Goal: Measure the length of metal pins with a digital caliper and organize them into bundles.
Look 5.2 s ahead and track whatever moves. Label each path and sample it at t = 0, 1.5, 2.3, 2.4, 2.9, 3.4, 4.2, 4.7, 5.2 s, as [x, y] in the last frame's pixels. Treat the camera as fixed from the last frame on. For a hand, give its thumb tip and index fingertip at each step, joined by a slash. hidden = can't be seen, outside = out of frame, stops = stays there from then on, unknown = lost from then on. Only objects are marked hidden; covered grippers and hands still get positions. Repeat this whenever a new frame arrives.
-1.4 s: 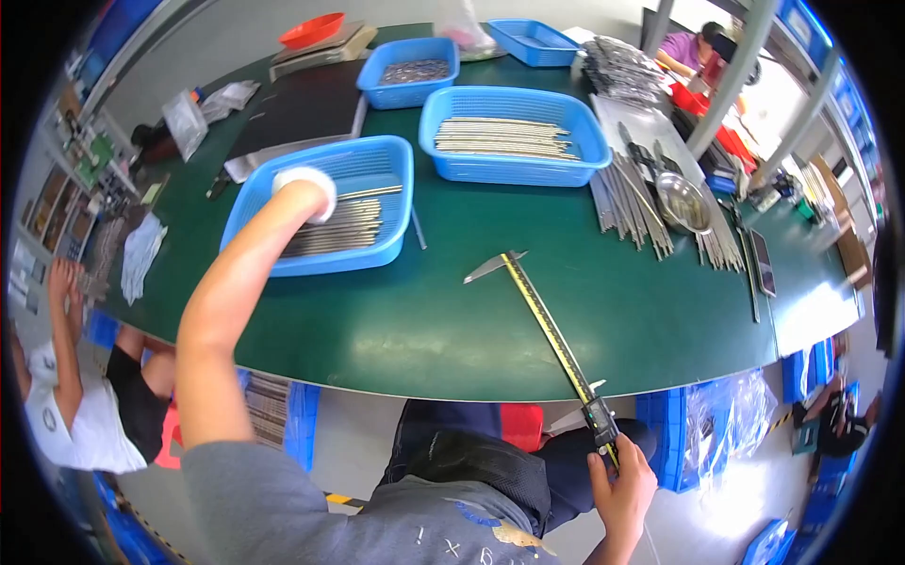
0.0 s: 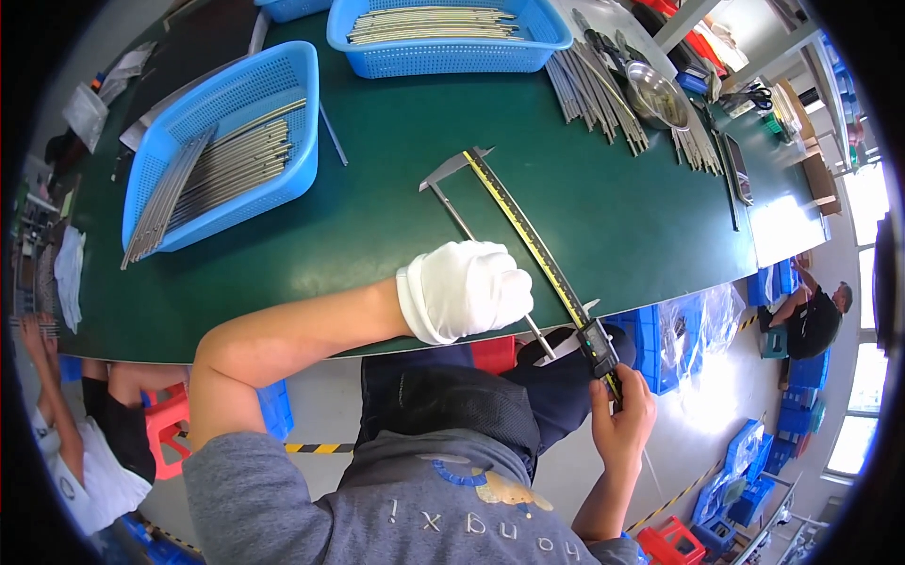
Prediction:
digital caliper: [554, 275] [534, 286] [543, 287] [528, 270] [552, 264] [552, 274] [551, 279] [546, 276] [540, 281]
metal pin: [495, 271] [476, 273] [511, 155] [522, 55] hidden hidden hidden hidden hidden
left hand: [502, 311]/[511, 304] [473, 308]/[510, 296] [550, 216]/[598, 206] [553, 78]/[588, 71] [494, 27]/[479, 31] [209, 149]/[210, 140] [487, 317]/[510, 306] [481, 314]/[506, 304] [464, 300]/[499, 293]
right hand: [595, 383]/[612, 370] [574, 385]/[596, 372] [577, 386]/[600, 370] [573, 382]/[596, 367] [594, 372]/[616, 355] [592, 374]/[614, 356] [593, 381]/[615, 361] [591, 387]/[613, 366] [588, 389]/[609, 364]

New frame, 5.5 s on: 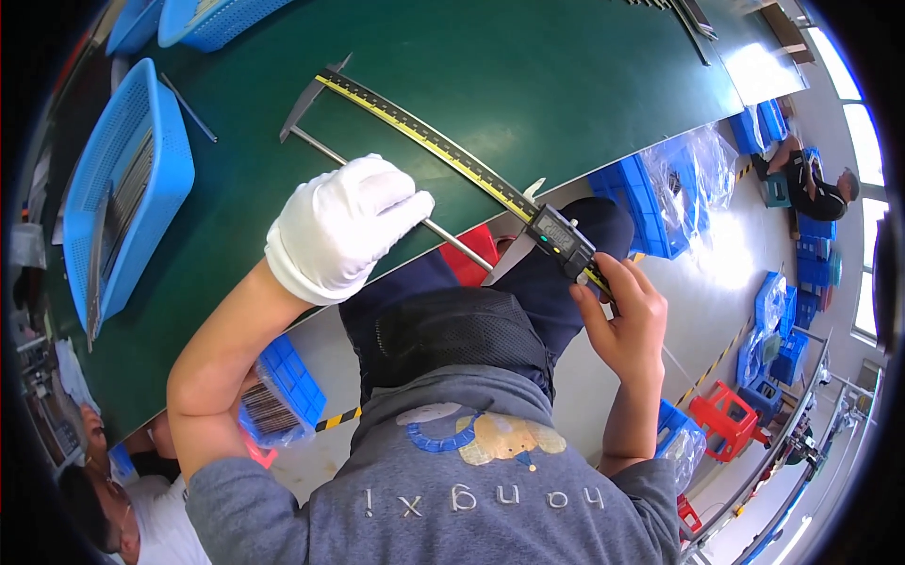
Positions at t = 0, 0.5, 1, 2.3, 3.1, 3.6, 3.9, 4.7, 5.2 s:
digital caliper: [481, 175] [470, 185] [460, 185] [454, 179] [457, 168] [482, 148] [503, 140] [508, 151] [492, 154]
metal pin: [392, 199] [382, 203] [374, 215] hidden hidden hidden hidden hidden hidden
metal pin: hidden hidden hidden hidden hidden [423, 192] [421, 163] [416, 164] [404, 166]
left hand: [388, 226]/[421, 204] [390, 238]/[422, 206] [423, 275]/[439, 262] [110, 234]/[101, 223] [121, 146]/[129, 121] [441, 229]/[468, 209] [438, 206]/[459, 190] [430, 202]/[454, 190] [397, 193]/[440, 183]
right hand: [574, 287]/[593, 258] [560, 290]/[580, 267] [553, 292]/[578, 262] [547, 283]/[568, 255] [552, 271]/[573, 245] [575, 261]/[593, 236] [594, 257]/[611, 233] [596, 267]/[612, 242] [585, 273]/[602, 244]

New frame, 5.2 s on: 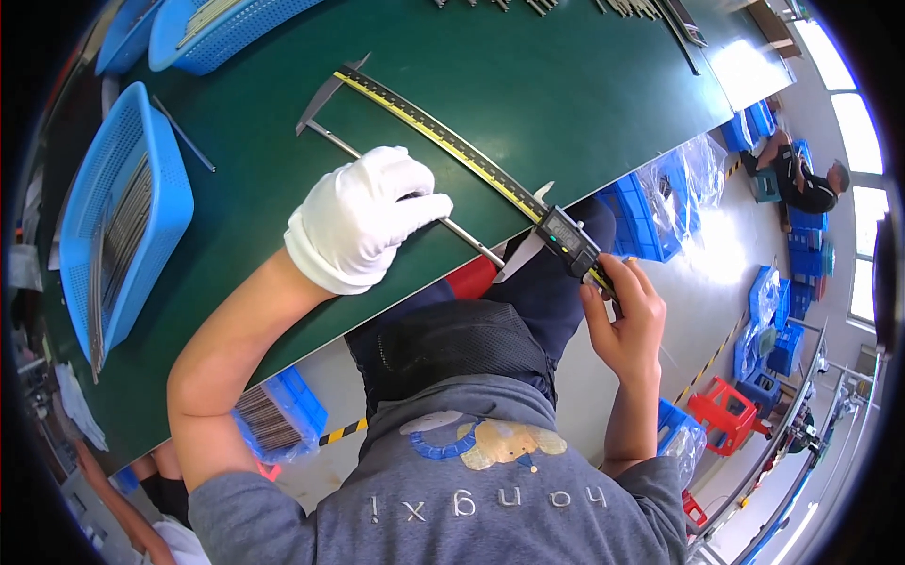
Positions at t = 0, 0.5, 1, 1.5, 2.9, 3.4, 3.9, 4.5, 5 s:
digital caliper: [491, 174] [487, 181] [480, 181] [483, 179] [468, 180] [492, 174] stops
metal pin: [407, 191] [403, 194] [397, 197] [311, 125] hidden hidden hidden hidden hidden
metal pin: hidden hidden hidden hidden [178, 149] [410, 197] [414, 189] [411, 191] [410, 196]
left hand: [400, 218]/[443, 208] [405, 223]/[441, 207] [398, 218]/[419, 202] [347, 131]/[363, 118] [177, 173]/[188, 141] [418, 233]/[441, 211] [426, 227]/[441, 210] [416, 222]/[438, 202] [402, 226]/[436, 208]
right hand: [584, 287]/[600, 259] [572, 285]/[595, 266] [557, 290]/[582, 259] [566, 286]/[586, 262] [552, 280]/[572, 250] [573, 281]/[592, 252] [577, 280]/[594, 254] [579, 282]/[596, 254] [580, 286]/[597, 257]

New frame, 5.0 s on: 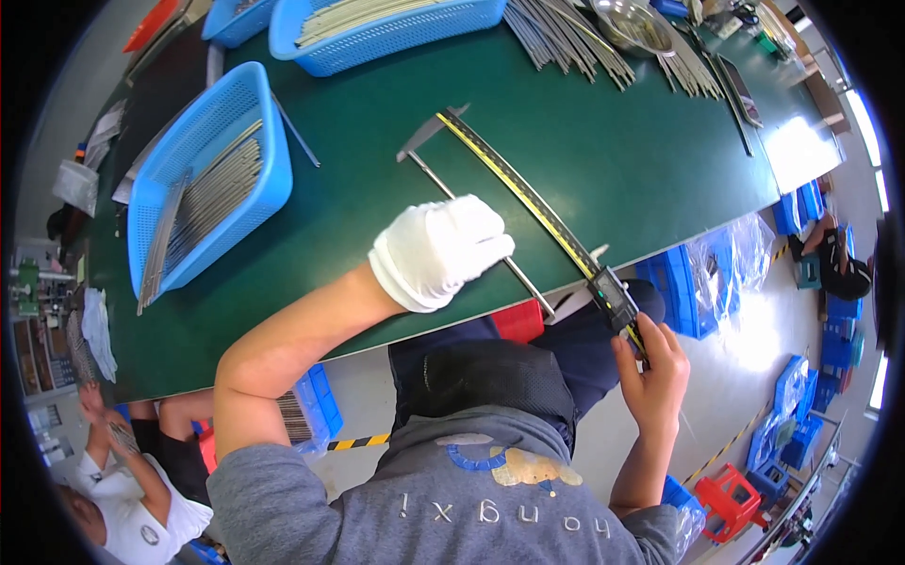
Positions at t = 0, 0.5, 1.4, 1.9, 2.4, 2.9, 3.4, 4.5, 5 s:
digital caliper: [557, 230] [548, 229] [541, 231] [542, 228] [539, 233] [528, 233] [531, 232] [550, 226] [557, 231]
metal pin: [485, 232] [478, 232] [473, 233] [457, 17] hidden hidden hidden hidden hidden
left hand: [473, 257]/[505, 246] [468, 249]/[496, 240] [469, 249]/[491, 243] [442, 28]/[453, 20] [315, 28]/[296, 36] [169, 193]/[160, 199] [187, 182]/[174, 184] [501, 280]/[527, 270] [507, 274]/[505, 266]
right hand: [617, 340]/[636, 315] [609, 341]/[630, 324] [592, 341]/[619, 319] [594, 339]/[615, 324] [591, 339]/[613, 322] [585, 338]/[607, 328] [584, 336]/[603, 321] [612, 337]/[629, 313] [615, 341]/[634, 317]

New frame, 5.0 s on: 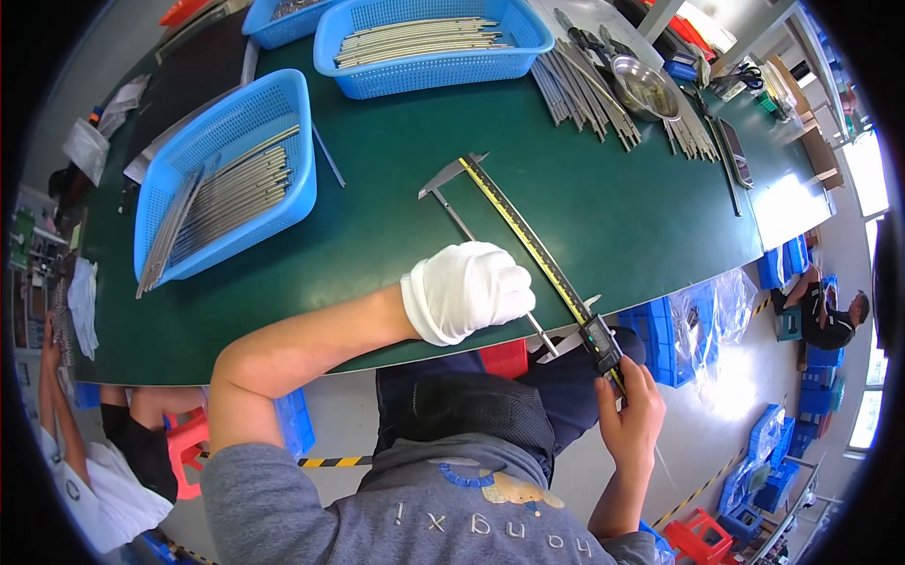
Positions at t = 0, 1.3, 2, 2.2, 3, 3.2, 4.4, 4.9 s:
digital caliper: [554, 277] [545, 277] [535, 285] [530, 280] [556, 268] [562, 269] [554, 280] [551, 276]
metal pin: [499, 271] [484, 273] [476, 278] [463, 279] hidden hidden hidden hidden
left hand: [507, 311]/[507, 304] [473, 293]/[507, 295] [475, 352]/[519, 322] [485, 344]/[504, 333] [475, 45]/[469, 40] [328, 60]/[321, 62] [498, 314]/[520, 302] [496, 316]/[511, 306]
right hand: [600, 382]/[619, 360] [593, 386]/[612, 364] [570, 392]/[600, 365] [570, 387]/[598, 360] [600, 376]/[619, 357] [604, 377]/[624, 358] [600, 382]/[618, 368] [604, 383]/[620, 368]

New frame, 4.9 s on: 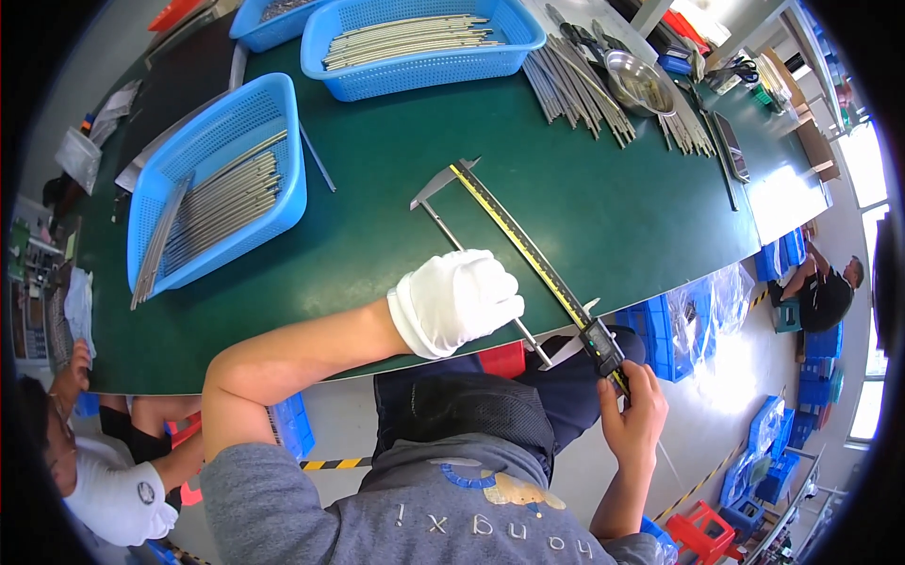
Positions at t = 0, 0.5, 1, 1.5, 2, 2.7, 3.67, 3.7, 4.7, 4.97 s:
metal pin: hidden hidden hidden hidden hidden hidden [492, 295] [493, 293] [480, 278] [479, 284]
left hand: [495, 319]/[509, 308] [479, 305]/[507, 299] [464, 297]/[502, 297] [464, 296]/[496, 287] [463, 255]/[475, 253] [286, 94]/[285, 94] [476, 313]/[507, 302] [480, 316]/[509, 305] [475, 300]/[493, 293] [472, 302]/[491, 295]
right hand: [604, 383]/[620, 368] [602, 384]/[620, 366] [590, 386]/[612, 373] [579, 389]/[605, 369] [590, 388]/[610, 369] [605, 372]/[624, 356] [605, 375]/[623, 356] [606, 376]/[624, 357] [597, 383]/[616, 362] [593, 386]/[613, 369]

